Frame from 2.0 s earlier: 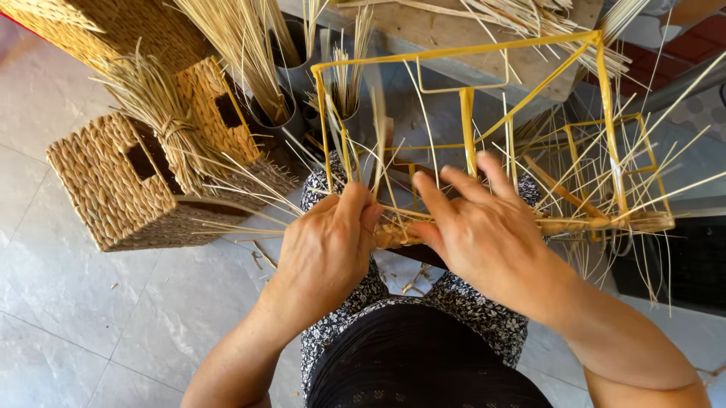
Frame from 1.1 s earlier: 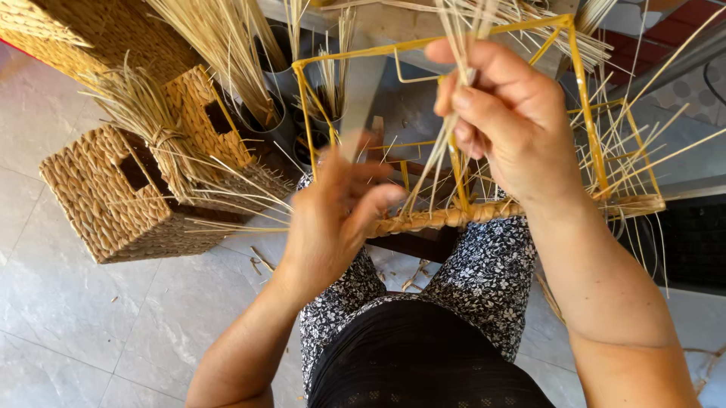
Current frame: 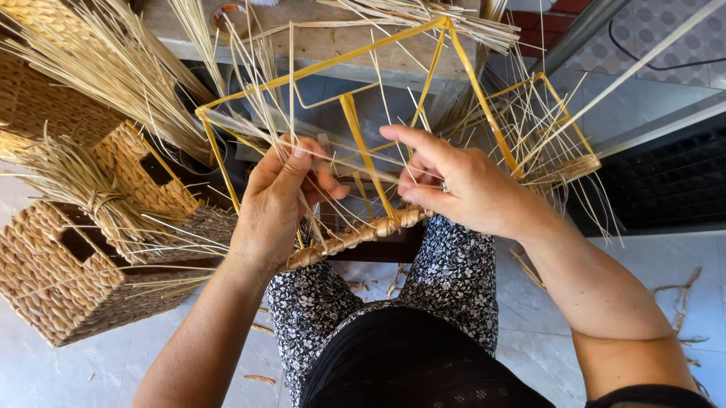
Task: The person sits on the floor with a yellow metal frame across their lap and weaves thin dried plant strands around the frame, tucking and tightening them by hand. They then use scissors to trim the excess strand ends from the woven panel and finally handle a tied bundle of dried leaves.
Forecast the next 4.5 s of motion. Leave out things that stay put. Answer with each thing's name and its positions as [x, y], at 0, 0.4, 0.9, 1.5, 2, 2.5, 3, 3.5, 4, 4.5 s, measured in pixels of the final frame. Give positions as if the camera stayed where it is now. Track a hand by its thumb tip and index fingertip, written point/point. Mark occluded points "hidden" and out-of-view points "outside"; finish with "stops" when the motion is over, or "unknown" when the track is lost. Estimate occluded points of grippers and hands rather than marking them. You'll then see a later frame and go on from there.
yellow metal basket frame with woven base and loose strands: [357, 164] [360, 162] [365, 162] [382, 159] [378, 154] [333, 119] [313, 120] [376, 93] [378, 185] [371, 184]
left hand: [298, 142]/[321, 157] [316, 186]/[309, 188] [320, 148]/[288, 164] [452, 230]/[453, 210] [439, 193]/[426, 198] [173, 60]/[185, 88] [81, 100]/[113, 119] [193, 130]/[202, 142] [262, 252]/[259, 242] [236, 262]/[227, 246]
right hand: [403, 195]/[385, 134] [436, 156]/[422, 125] [514, 113]/[518, 64] [490, 151]/[495, 138] [586, 149]/[576, 145] [481, 177]/[476, 158] [514, 88]/[508, 82] [578, 137]/[582, 116] [475, 217]/[477, 205] [469, 233]/[481, 218]

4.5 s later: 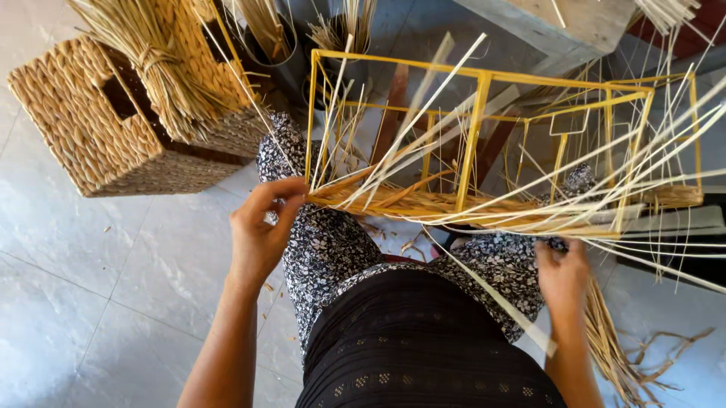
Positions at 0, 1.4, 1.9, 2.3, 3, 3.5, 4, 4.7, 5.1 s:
left hand: [300, 199]/[296, 177] [419, 217]/[428, 199] [401, 224]/[397, 224] [405, 224]/[407, 211] [418, 222]/[410, 207] [426, 223]/[419, 213] [425, 226]/[427, 213] [425, 212]/[423, 206] [429, 218]/[419, 214]
right hand: [541, 244]/[560, 233] [379, 140]/[382, 155] [406, 211]/[383, 191] [437, 224]/[438, 217] [447, 221]/[439, 215] [446, 226]/[451, 209] [455, 230]/[450, 220] [453, 226]/[466, 223] [450, 228]/[465, 231]

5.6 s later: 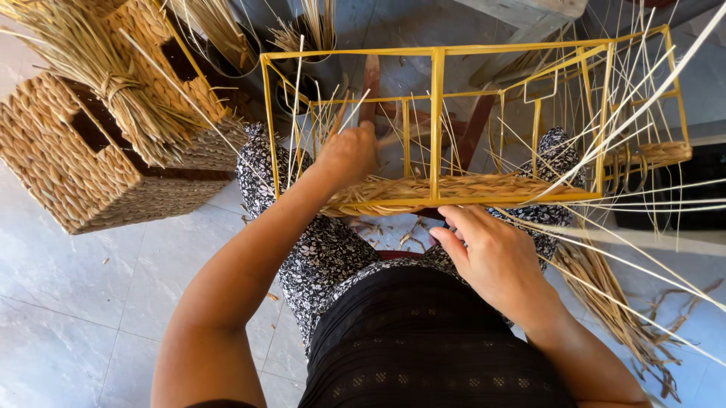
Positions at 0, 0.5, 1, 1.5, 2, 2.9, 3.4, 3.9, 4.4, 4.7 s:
yellow metal basket frame with woven base and loose strands: [436, 142] [434, 142] [436, 151] [431, 144] [448, 134] [426, 137] [445, 140] [452, 137] [445, 137] [440, 138]
left hand: [372, 143]/[366, 136] [361, 111]/[349, 104] [323, 77]/[341, 68] [300, 205]/[293, 202] [315, 223]/[306, 226] [513, 152]/[511, 154] [584, 192]/[580, 174] [568, 200]/[571, 202] [566, 204]/[564, 196] [556, 207]/[552, 202]
right hand: [435, 233]/[444, 212] [422, 239]/[423, 221] [378, 205]/[384, 194] [438, 162]/[425, 173] [687, 353]/[652, 319] [545, 131]/[538, 129] [575, 92]/[542, 114] [577, 190]/[569, 175] [595, 205]/[597, 197] [589, 210]/[592, 207]

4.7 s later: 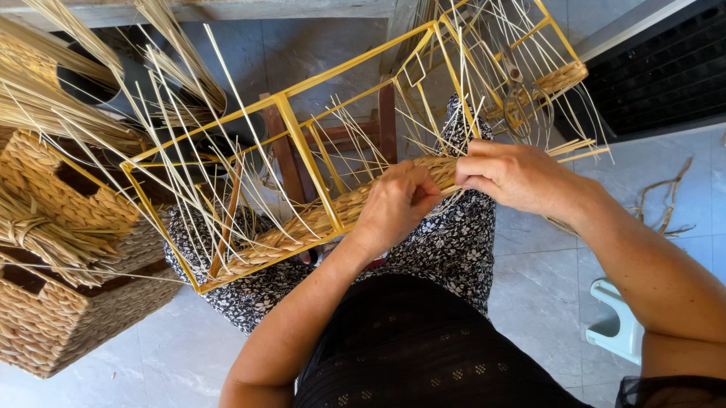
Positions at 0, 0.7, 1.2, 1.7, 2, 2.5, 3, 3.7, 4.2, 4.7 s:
left hand: [435, 197]/[427, 195] [427, 188]/[424, 176] [426, 158]/[416, 162] [396, 123]/[386, 133] [387, 137]/[379, 133] [387, 97]/[399, 108] [357, 225]/[328, 172] [384, 220]/[375, 213] [380, 222]/[385, 205] [368, 226]/[365, 216]
right hand: [464, 188]/[466, 184] [490, 180]/[494, 186] [494, 173]/[493, 167] [486, 180]/[483, 174] [469, 178]/[465, 170] [442, 167]/[447, 163] [459, 189]/[456, 167] [432, 192]/[427, 171] [406, 209]/[402, 182] [441, 185]/[436, 181]

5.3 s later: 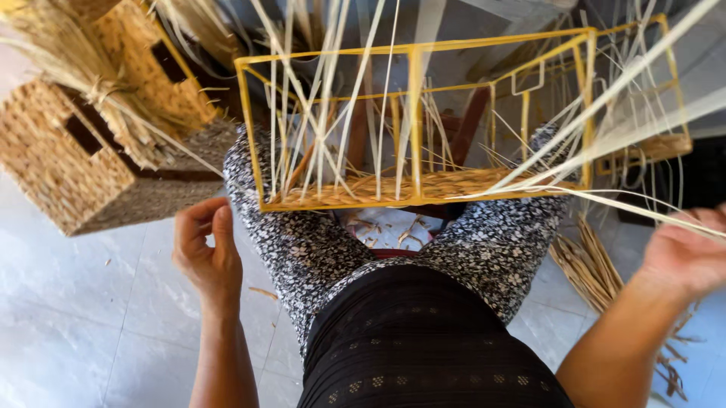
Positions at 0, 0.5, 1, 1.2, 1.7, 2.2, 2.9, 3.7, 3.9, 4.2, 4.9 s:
yellow metal basket frame with woven base and loose strands: [415, 136] [405, 137] [409, 139] [405, 155] [428, 209] [397, 198] [403, 196] [407, 193] [407, 193] [404, 193] [408, 184]
metal scissors: hidden hidden hidden hidden hidden hidden hidden [653, 284] [631, 329] [560, 289] [441, 199]
left hand: [222, 204]/[221, 202] [274, 206]/[267, 201] [265, 187]/[267, 176] [274, 209]/[279, 189] [284, 296]/[280, 285] [299, 288]/[298, 279] [300, 286]/[298, 274] [279, 290]/[280, 267] [255, 254]/[260, 246] [287, 245]/[297, 220] [351, 168]/[348, 153]
right hand: outside/[725, 228] [637, 212]/[599, 208] [572, 179]/[560, 168] [564, 202]/[561, 194] [592, 283]/[602, 279] [540, 272]/[537, 262] [597, 172]/[621, 156] [648, 295]/[652, 268] [616, 330]/[606, 305] [575, 312]/[564, 274] [449, 228]/[449, 188]

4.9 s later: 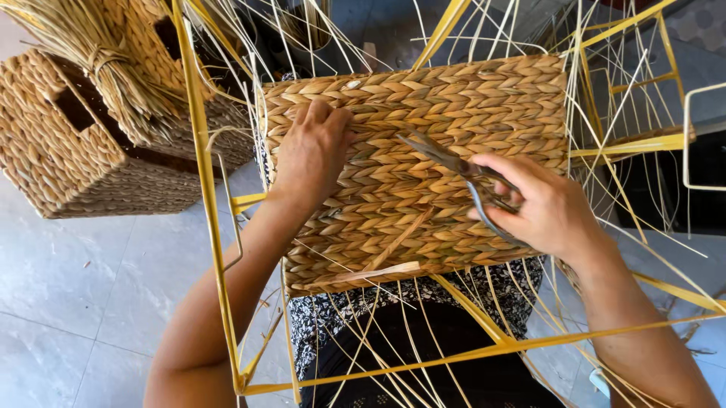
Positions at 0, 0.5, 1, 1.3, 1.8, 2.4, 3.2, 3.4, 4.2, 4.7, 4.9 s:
yellow metal basket frame with woven base and loose strands: [417, 172] [423, 167] [423, 165] [424, 164] [425, 164] [426, 162] [424, 163] [425, 163] [425, 151] stops
metal scissors: [467, 172] [423, 151] [424, 147] [414, 137] [386, 125] [387, 128] [405, 106] [401, 107] [419, 117] [364, 143] [357, 143]
left hand: [351, 137]/[348, 117] [362, 117]/[348, 115] [331, 89]/[324, 92] [337, 102]/[326, 85] [317, 93]/[316, 100] [319, 78]/[318, 77] [342, 64]/[337, 66] [344, 64]/[338, 67] [301, 234]/[301, 231] [228, 138]/[230, 130] [256, 122]/[264, 102]
right hand: [475, 213]/[477, 159] [439, 184]/[432, 137] [431, 174]/[425, 137] [421, 180]/[420, 125] [401, 165]/[395, 112] [399, 164]/[396, 118] [419, 144]/[417, 94] [415, 145]/[415, 96] [426, 156]/[425, 107] [389, 181]/[369, 129] [380, 180]/[361, 131]

